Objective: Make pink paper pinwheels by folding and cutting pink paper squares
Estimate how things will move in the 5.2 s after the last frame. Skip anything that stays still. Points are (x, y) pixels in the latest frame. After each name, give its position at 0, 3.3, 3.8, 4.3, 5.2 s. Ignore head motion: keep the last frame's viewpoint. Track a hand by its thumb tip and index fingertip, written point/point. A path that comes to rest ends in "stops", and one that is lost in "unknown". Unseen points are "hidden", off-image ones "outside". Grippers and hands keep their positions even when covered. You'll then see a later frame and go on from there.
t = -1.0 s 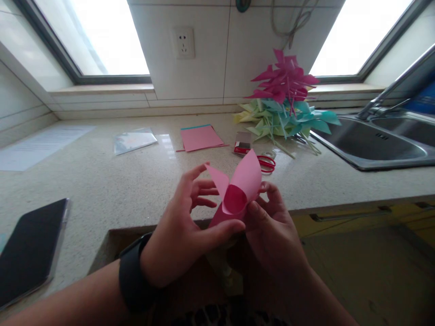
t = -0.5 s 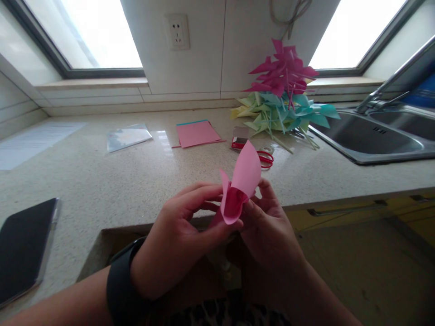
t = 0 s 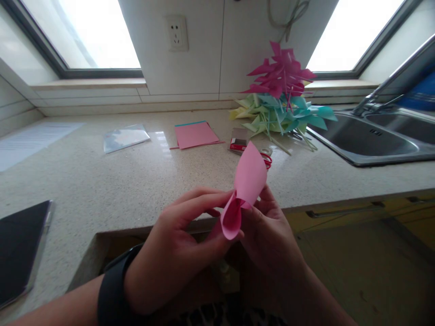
pink paper pinwheel: (241, 197) (276, 247) (275, 258) (255, 229) (229, 219)
left hand: (235, 231)/(243, 203) (243, 268)/(278, 253) (240, 276)/(278, 260) (226, 242)/(236, 203) (227, 216)/(225, 216)

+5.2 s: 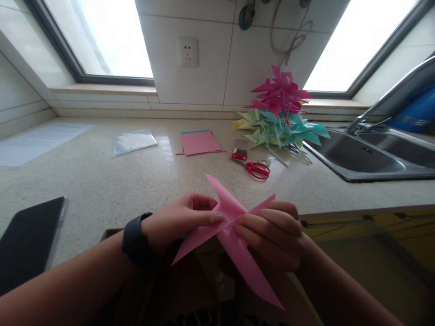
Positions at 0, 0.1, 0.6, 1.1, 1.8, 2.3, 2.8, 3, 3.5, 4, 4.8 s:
pink paper pinwheel: (230, 223) (228, 222) (226, 217) (225, 213) (217, 202) (221, 204) (223, 204) (222, 202) (221, 203) (219, 199) (218, 198)
left hand: (229, 219)/(226, 220) (229, 223)/(227, 222) (228, 225)/(229, 224) (228, 220)/(228, 214) (221, 204)/(219, 207) (221, 208)/(216, 212) (223, 208)/(222, 207) (223, 208)/(220, 209) (223, 207)/(219, 208) (220, 201)/(214, 205) (218, 198)/(219, 198)
right hand: (245, 235)/(237, 235) (244, 235)/(236, 234) (239, 231)/(234, 230) (236, 224)/(233, 226) (247, 197)/(243, 194) (238, 193)/(243, 170) (234, 193)/(233, 182) (233, 192)/(231, 182) (232, 192)/(229, 187) (224, 197)/(220, 193) (215, 198)/(213, 196)

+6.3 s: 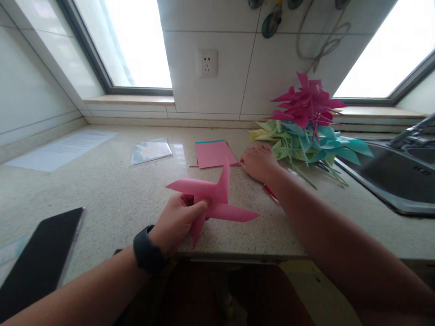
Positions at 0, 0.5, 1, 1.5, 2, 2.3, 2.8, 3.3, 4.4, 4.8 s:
pink paper pinwheel: (213, 199) (212, 199) (211, 198) (213, 200) (225, 191) (234, 187) (242, 184) hidden (267, 152) (266, 153)
thin pink stick: (215, 166) (216, 165) (216, 164) (208, 173) (220, 173) (220, 173) (220, 173) (220, 173) (225, 183) (239, 213)
left hand: (211, 200)/(209, 206) (211, 199)/(208, 207) (210, 198)/(209, 207) (213, 199)/(212, 206) (227, 193)/(226, 196) (234, 192)/(232, 194) (244, 190)/(239, 194) (213, 173)/(214, 168) (208, 181)/(209, 181) (233, 205)/(240, 200)
right hand: (241, 161)/(244, 165) (244, 165)/(244, 167) (241, 154)/(242, 155) (232, 176)/(232, 176) (240, 193)/(229, 195) (242, 192)/(230, 190) (241, 190)/(237, 190) unknown

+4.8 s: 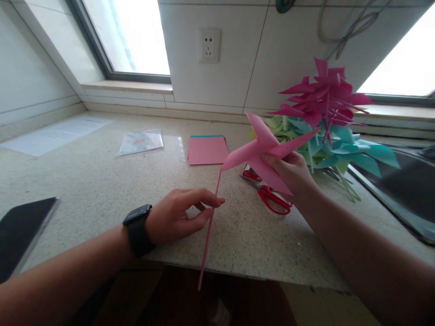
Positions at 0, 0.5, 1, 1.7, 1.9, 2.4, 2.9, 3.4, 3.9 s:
pink paper pinwheel: (262, 154) (257, 158) (247, 179) (239, 196) stops
thin pink stick: (210, 226) (218, 191) (204, 192) (210, 202) stops
left hand: (212, 212)/(221, 207) (217, 198)/(220, 188) (215, 198)/(221, 195) (213, 208)/(218, 201) stops
right hand: (261, 154)/(264, 157) (256, 161)/(258, 164) (241, 184)/(246, 188) (234, 206)/(240, 204) (233, 206)/(241, 205) (232, 206)/(241, 206) (232, 206)/(244, 209) (231, 205)/(242, 209) (231, 205)/(239, 206)

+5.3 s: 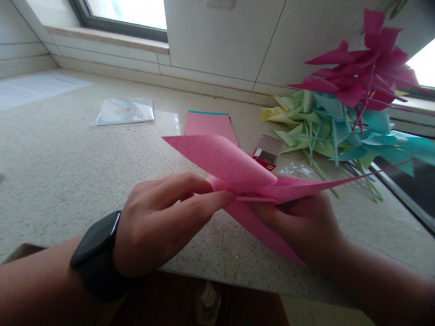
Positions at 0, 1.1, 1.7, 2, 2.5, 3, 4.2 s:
pink paper pinwheel: (250, 190) (249, 189) (248, 189) (253, 192) (258, 202) (255, 202) (256, 206)
thin pink stick: (212, 196) (211, 196) (208, 196) (214, 202) (215, 208) stops
left hand: (210, 203)/(226, 200) (206, 200)/(228, 195) (208, 202)/(232, 196) (215, 210)/(232, 203) (230, 198)/(265, 189) (231, 201)/(250, 190) (221, 206)/(231, 202)
right hand: (245, 201)/(246, 205) (239, 202)/(249, 216) (242, 199)/(244, 204) (241, 208)/(252, 213) (242, 218)/(250, 213) (242, 222)/(249, 209) (240, 218)/(244, 213)

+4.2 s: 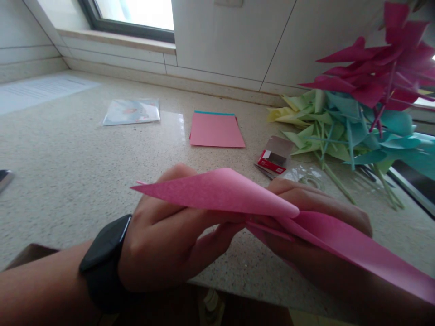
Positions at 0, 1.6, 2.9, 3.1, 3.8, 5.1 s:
pink paper pinwheel: (269, 215) hidden (257, 187) (255, 188) (254, 178) (270, 160)
thin pink stick: (221, 215) (210, 207) (207, 194) (205, 194) (209, 185) (220, 168)
left hand: (231, 213)/(242, 208) (226, 204)/(236, 202) (226, 200)/(235, 198) (223, 200)/(237, 196) (223, 192)/(230, 188) (215, 176)/(220, 172)

